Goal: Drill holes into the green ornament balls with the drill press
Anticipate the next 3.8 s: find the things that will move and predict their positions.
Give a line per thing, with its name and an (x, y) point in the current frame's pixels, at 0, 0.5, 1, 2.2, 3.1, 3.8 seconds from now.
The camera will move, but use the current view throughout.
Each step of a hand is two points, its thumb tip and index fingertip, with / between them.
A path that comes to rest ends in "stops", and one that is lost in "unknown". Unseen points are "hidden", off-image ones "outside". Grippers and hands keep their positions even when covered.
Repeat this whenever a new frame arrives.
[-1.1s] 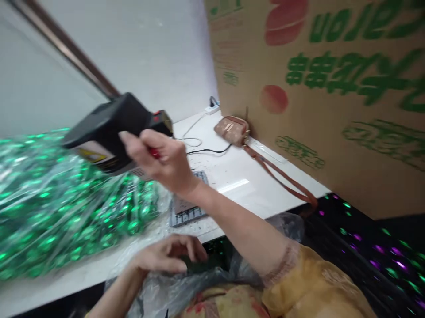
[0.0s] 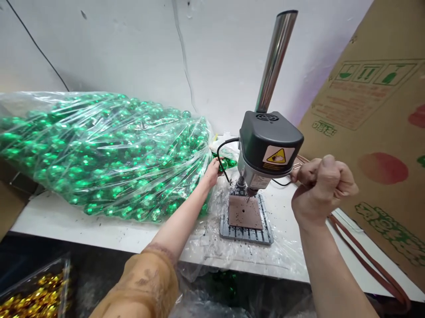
drill press feed lever: (307, 175) (304, 179) (310, 178) (319, 182) (311, 179) (307, 185)
shiny green ornament ball: (221, 165) (217, 184) (240, 201) (244, 201) (248, 207) (249, 208)
left hand: (225, 159)/(225, 159) (213, 176)/(214, 174) (245, 205)/(235, 194) (247, 207)/(242, 192) (252, 214)/(245, 200) (253, 214)/(246, 200)
right hand: (327, 157)/(318, 184) (329, 159)/(318, 185) (330, 157)/(319, 181) (333, 158)/(319, 180) (325, 161)/(319, 187) (319, 181)/(315, 205)

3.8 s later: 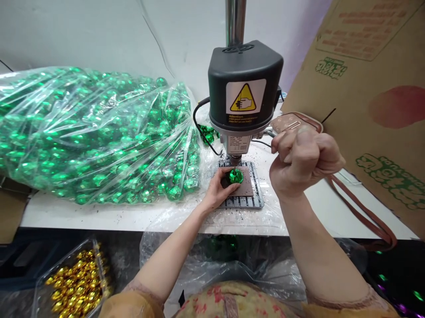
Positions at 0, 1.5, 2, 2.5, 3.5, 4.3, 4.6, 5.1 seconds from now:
drill press feed lever: (287, 141) (296, 130) (291, 125) (293, 122) (299, 131) (302, 131) (303, 126) (293, 140)
shiny green ornament ball: (236, 178) (233, 255) hidden hidden hidden hidden hidden hidden
shiny green ornament ball: hidden hidden hidden (205, 135) (222, 175) (231, 174) (235, 176) (235, 176)
left hand: (240, 183)/(233, 170) (238, 269)/(248, 259) unknown
right hand: (301, 131)/(298, 164) (316, 80)/(304, 124) (313, 88)/(305, 131) (308, 93)/(300, 135) (318, 89)/(303, 133) (314, 88)/(305, 135) (311, 80)/(310, 128) (310, 120)/(298, 155)

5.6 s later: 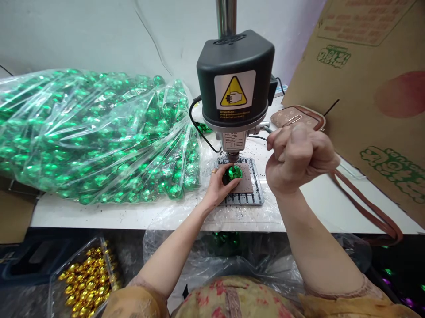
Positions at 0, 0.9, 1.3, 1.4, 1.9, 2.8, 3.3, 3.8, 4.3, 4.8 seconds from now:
drill press feed lever: (282, 144) (278, 151) (294, 119) (294, 117) (291, 118) (291, 120) (292, 121) stops
large clear bag of green balls: (103, 137) (103, 137) (103, 137) (103, 137) (103, 137) (87, 133) (83, 141) (66, 144) (72, 145) (62, 149)
shiny green ornament ball: (234, 173) (234, 175) (232, 184) (240, 218) hidden hidden hidden hidden hidden hidden
left hand: (239, 177)/(233, 164) (239, 178)/(233, 165) (239, 190)/(230, 179) (247, 225)/(238, 207) (202, 179)/(210, 179) (184, 155)/(174, 148) (172, 173)/(172, 176) (200, 159)/(210, 152) (188, 165)/(182, 168) (206, 175)/(214, 175)
right hand: (298, 128)/(298, 161) (283, 146)/(289, 173) (305, 66)/(305, 117) (306, 65)/(305, 117) (310, 72)/(296, 122) (304, 82)/(295, 129) (304, 83)/(294, 127) (302, 85)/(295, 129) stops

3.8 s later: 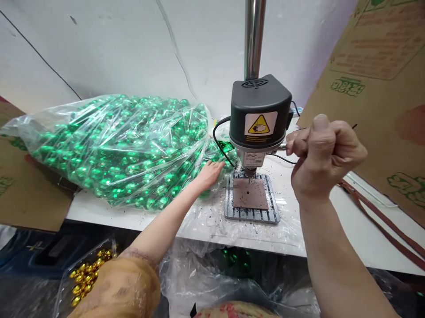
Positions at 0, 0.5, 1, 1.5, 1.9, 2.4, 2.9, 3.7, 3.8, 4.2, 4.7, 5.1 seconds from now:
drill press feed lever: (307, 146) (306, 146) (306, 147) (307, 149) (310, 150) (309, 150) (314, 151) (313, 150) (315, 151) (310, 156) (304, 161) (299, 164)
large clear bag of green balls: (126, 152) (123, 152) (121, 155) (122, 155) (135, 150) stops
shiny green ornament ball: hidden hidden hidden hidden (203, 173) (229, 189) (241, 185) (249, 189) stops
left hand: (217, 171)/(226, 165) (204, 176)/(199, 178) (222, 187)/(228, 188) (208, 185)/(209, 178) (213, 178)/(210, 171) (221, 180)/(228, 176) (244, 187)/(238, 175) (255, 194)/(248, 179) stops
right hand: (315, 120)/(311, 152) (315, 123)/(312, 153) (316, 122)/(311, 154) (318, 123)/(310, 155) (318, 124)/(312, 156) (322, 124)/(312, 155) (322, 122)/(313, 154) (324, 124)/(318, 155) (327, 125)/(318, 154) (320, 135)/(313, 163) (315, 150)/(314, 177) (305, 162)/(310, 186)

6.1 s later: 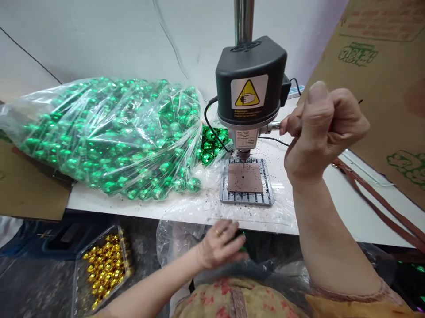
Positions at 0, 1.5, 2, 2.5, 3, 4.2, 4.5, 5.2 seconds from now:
drill press feed lever: (302, 122) (309, 124) (307, 124) (309, 115) (300, 133) (290, 144) (303, 126) (302, 121)
left hand: (243, 244)/(242, 231) (246, 172)/(237, 161) (250, 177)/(241, 164) (251, 176)/(241, 166) (251, 176)/(242, 165) (251, 176)/(242, 166) (250, 175)/(240, 166) (216, 168)/(217, 164)
right hand: (317, 86)/(310, 133) (323, 91)/(308, 134) (321, 91)/(308, 135) (315, 68)/(312, 118) (310, 111)/(304, 148) (293, 143)/(300, 169) (310, 93)/(308, 140) (321, 81)/(311, 131)

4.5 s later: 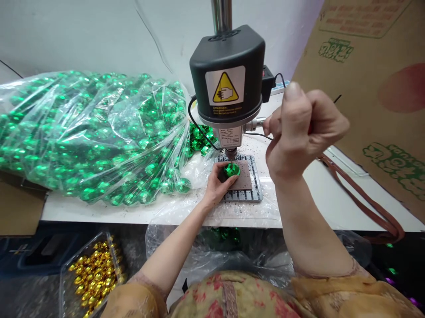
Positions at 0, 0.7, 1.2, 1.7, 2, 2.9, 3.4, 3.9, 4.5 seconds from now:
drill press feed lever: (284, 124) (284, 119) (284, 121) (286, 123) (287, 124) (287, 125) (285, 127) (280, 134) (276, 140)
shiny green ornament ball: hidden hidden (199, 150) (223, 167) (228, 166) (233, 170) stops
left hand: (238, 174)/(229, 165) (205, 168)/(206, 164) (205, 148)/(196, 146) (224, 169)/(217, 161) (232, 170)/(223, 161) (239, 175)/(229, 164) stops
right hand: (290, 89)/(290, 138) (299, 76)/(293, 129) (295, 83)/(290, 130) (295, 87)/(288, 132) (295, 90)/(290, 133) (296, 88)/(290, 133) (293, 93)/(291, 139) (290, 116)/(288, 154) (281, 137)/(284, 163)

